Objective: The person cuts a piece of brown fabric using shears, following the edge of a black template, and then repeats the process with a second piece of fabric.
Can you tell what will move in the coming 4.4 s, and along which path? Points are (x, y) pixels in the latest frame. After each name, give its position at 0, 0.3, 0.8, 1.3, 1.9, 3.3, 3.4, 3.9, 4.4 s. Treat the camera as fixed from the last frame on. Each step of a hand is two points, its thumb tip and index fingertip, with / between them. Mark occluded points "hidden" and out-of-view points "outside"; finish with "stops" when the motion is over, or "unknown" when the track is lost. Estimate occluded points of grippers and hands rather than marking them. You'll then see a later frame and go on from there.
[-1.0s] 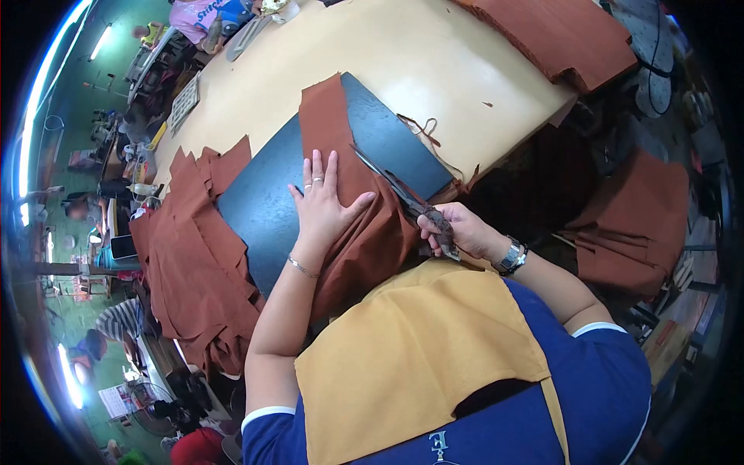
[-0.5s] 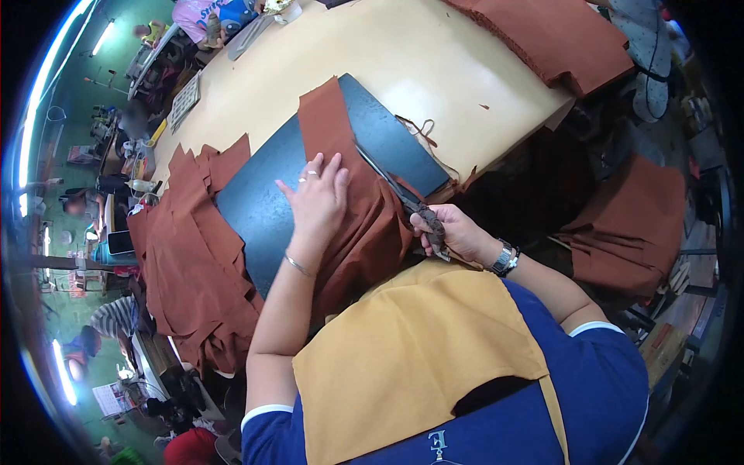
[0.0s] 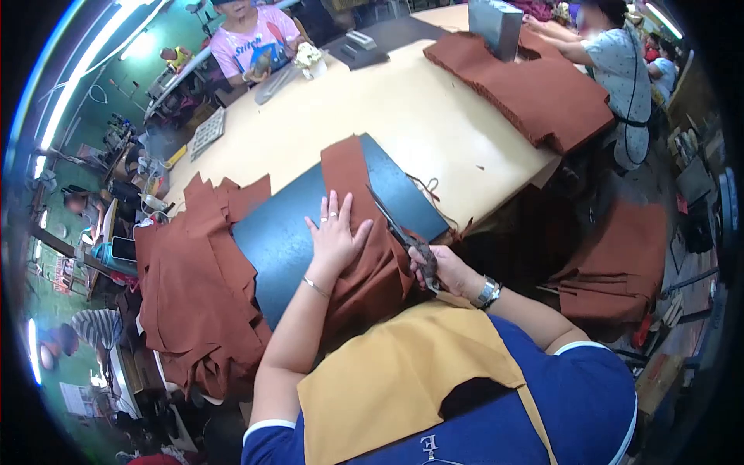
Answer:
large metal shears: (409, 242) (404, 242) (401, 247) (402, 249) (430, 246) (450, 244) stops
brown fabric piece with a strap end: (370, 244) (372, 249) (372, 261) (365, 264) (357, 274) (355, 292) stops
left hand: (367, 224)/(347, 195) (369, 226)/(347, 199) (370, 232)/(345, 203) (363, 238)/(339, 210) (360, 217)/(363, 197) unknown
right hand: (412, 248)/(415, 268) (408, 250)/(412, 270) (410, 256)/(408, 272) (419, 256)/(411, 273) (462, 244)/(445, 277) (464, 263)/(470, 268) (462, 262)/(469, 268) (469, 259)/(475, 267) (463, 256)/(470, 264)

